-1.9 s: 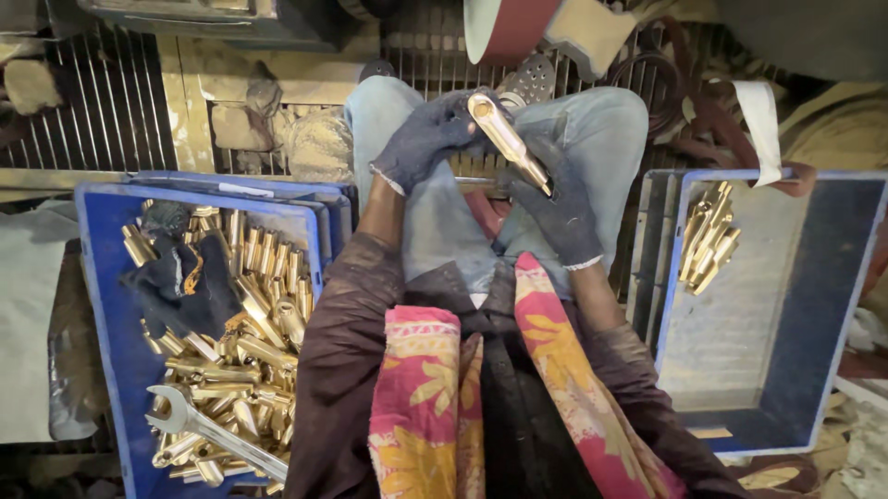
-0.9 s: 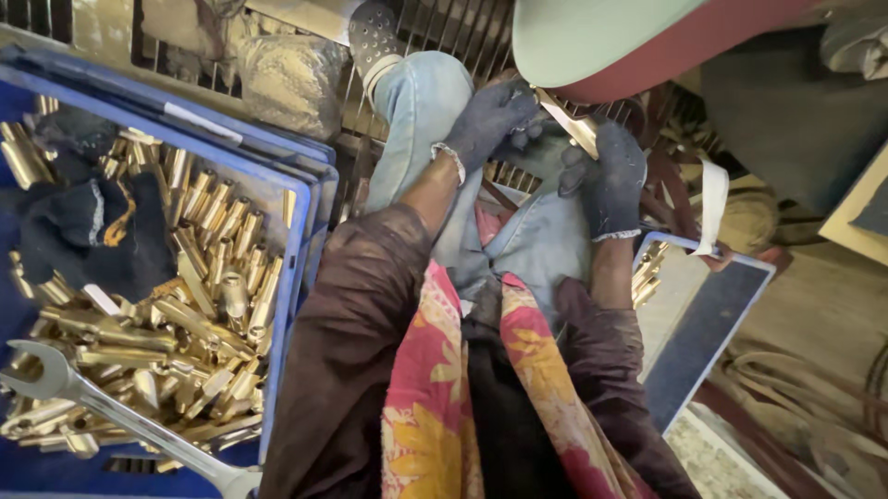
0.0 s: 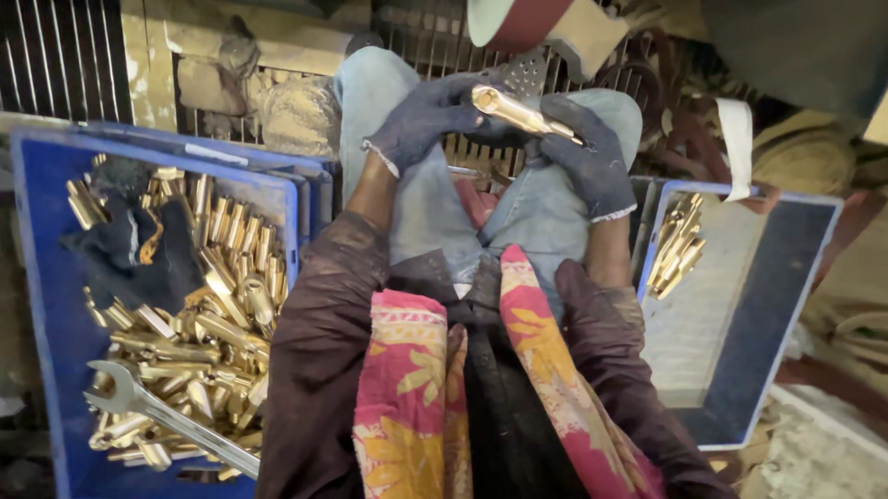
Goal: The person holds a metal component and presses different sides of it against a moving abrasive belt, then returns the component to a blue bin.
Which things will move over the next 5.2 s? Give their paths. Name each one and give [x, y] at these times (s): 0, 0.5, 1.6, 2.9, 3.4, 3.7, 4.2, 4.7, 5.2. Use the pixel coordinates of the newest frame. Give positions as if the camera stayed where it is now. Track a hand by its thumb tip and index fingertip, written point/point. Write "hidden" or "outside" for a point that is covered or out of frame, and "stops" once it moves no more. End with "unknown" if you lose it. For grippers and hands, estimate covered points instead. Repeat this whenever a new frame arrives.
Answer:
brass metal handle: [524, 115] [521, 110] [526, 107] [698, 246] hidden hidden hidden hidden hidden
brass metal handle: hidden hidden hidden hidden hidden hidden hidden [417, 187] [566, 155]
left hand: [478, 128]/[500, 88] [475, 115]/[487, 76] [473, 109]/[481, 76] [506, 130]/[510, 112] [275, 195]/[248, 163] [231, 266]/[233, 262] [201, 265]/[204, 257] [330, 88]/[361, 91] [438, 124]/[454, 129]
right hand: [547, 147]/[548, 106] [541, 146]/[543, 102] [553, 137]/[554, 97] [694, 259]/[715, 256] [685, 171]/[711, 162] [554, 157]/[568, 139] [554, 155]/[570, 130] [518, 200]/[519, 158] [558, 173]/[559, 133]

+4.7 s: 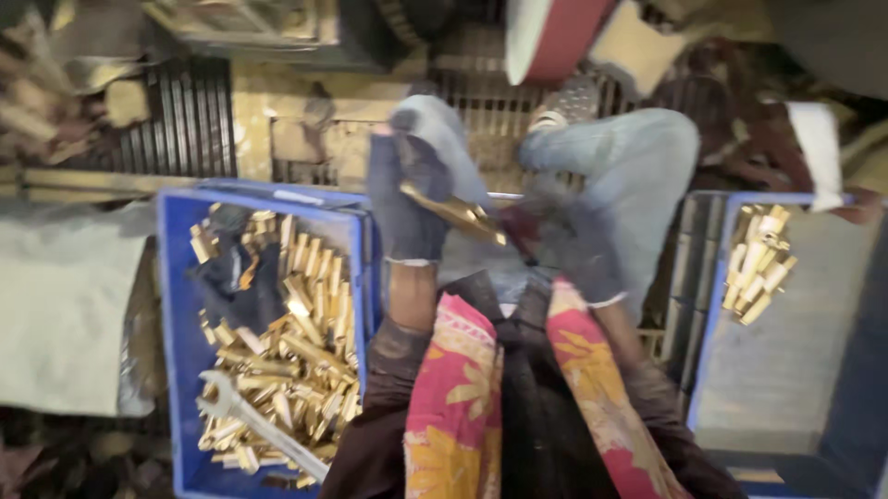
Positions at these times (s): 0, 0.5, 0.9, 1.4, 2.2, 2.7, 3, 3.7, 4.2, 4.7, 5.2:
brass metal handle: [454, 213] [593, 179] [550, 193] [509, 199] [505, 200] [505, 207] [503, 208] [501, 207] stops
left hand: [380, 137]/[405, 137] [472, 159]/[487, 163] [496, 174]/[510, 162] [484, 159]/[497, 146] [489, 158]/[500, 152] [494, 162]/[506, 159] [496, 164]/[505, 160] [496, 165]/[504, 162] [496, 165]/[505, 159] [497, 163]/[506, 157] [488, 158]/[497, 145]
right hand: [548, 222]/[547, 184] [586, 196]/[586, 159] [544, 209]/[548, 189] [519, 242]/[506, 213] [509, 249]/[485, 223] [500, 264]/[483, 234] [495, 264]/[479, 238] [493, 261]/[478, 233] [494, 261]/[478, 233] [493, 257]/[479, 231] [494, 256]/[482, 225]

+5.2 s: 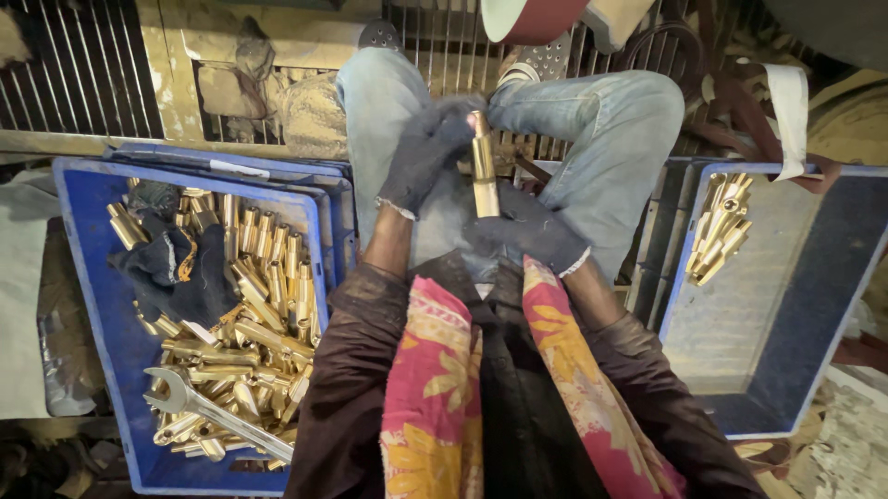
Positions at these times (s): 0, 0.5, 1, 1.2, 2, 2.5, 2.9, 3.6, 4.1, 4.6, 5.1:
brass metal handle: [483, 171] [523, 141] [549, 75] [552, 75] [535, 72] [522, 75] [524, 91] [531, 82] [522, 78] [511, 81] [510, 71]
left hand: [474, 121]/[483, 106] [460, 101]/[475, 95] [478, 36]/[489, 62] [485, 35]/[500, 60] [478, 27]/[498, 45] [463, 38]/[481, 59] [459, 58]/[476, 65] [456, 68]/[469, 64] [453, 62]/[462, 55] stops
right hand: [476, 231]/[462, 195] [541, 174]/[565, 137] [567, 102]/[584, 68] [568, 95]/[586, 57] [573, 75]/[573, 109] [576, 85]/[560, 109] [549, 118]/[561, 74] [561, 104]/[570, 62] [552, 90]/[556, 51] [567, 78]/[557, 70] [562, 47]/[556, 75]

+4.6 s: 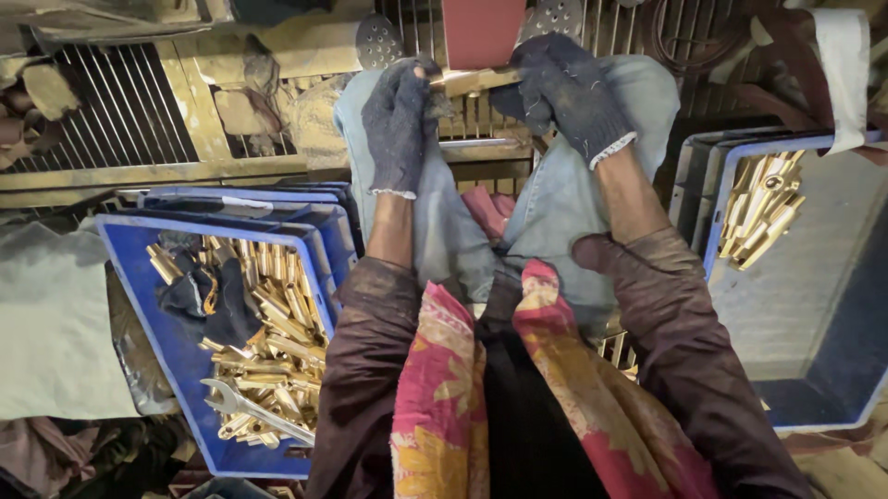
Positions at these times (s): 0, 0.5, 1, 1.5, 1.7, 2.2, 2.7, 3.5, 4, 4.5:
brass metal handle: [480, 80] [479, 69] [480, 114] [476, 125] [476, 125] [472, 120] [473, 118] [542, 115] [486, 122] [510, 56]
left hand: [416, 73]/[425, 66] [414, 72]/[422, 62] [410, 84]/[416, 58] [420, 81]/[426, 59] [421, 80]/[427, 60] [418, 87]/[426, 55] [416, 93]/[427, 54] [478, 125]/[488, 115] [445, 92]/[453, 82] [438, 76]/[446, 42]
right hand: [535, 68]/[526, 60] [530, 35]/[532, 63] [508, 151]/[520, 107] [490, 169]/[514, 119] [490, 172]/[514, 120] [499, 158]/[511, 127] [508, 143]/[518, 115] [554, 115]/[537, 100] [549, 122]/[517, 119] [543, 68]/[555, 24]

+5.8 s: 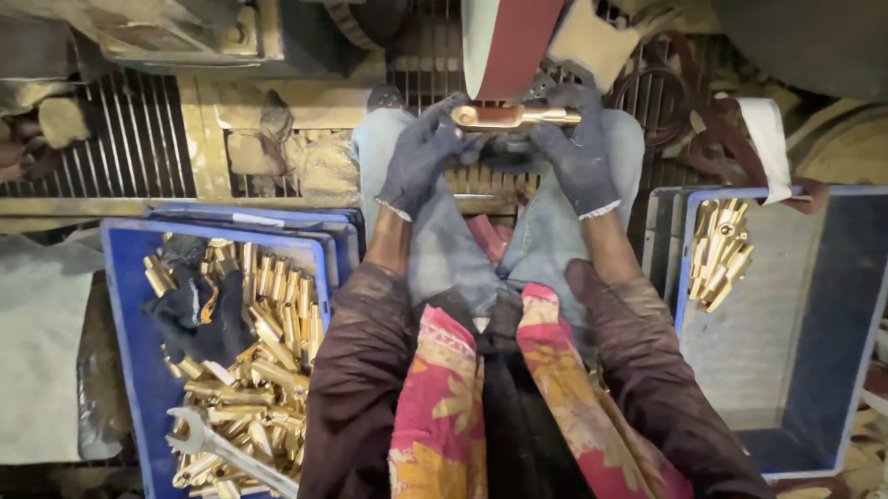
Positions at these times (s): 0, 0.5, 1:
brass metal handle: [513, 116] [530, 117] [531, 123]
left hand: [456, 126]/[459, 99] [485, 132]/[487, 122] [483, 130]/[488, 126]

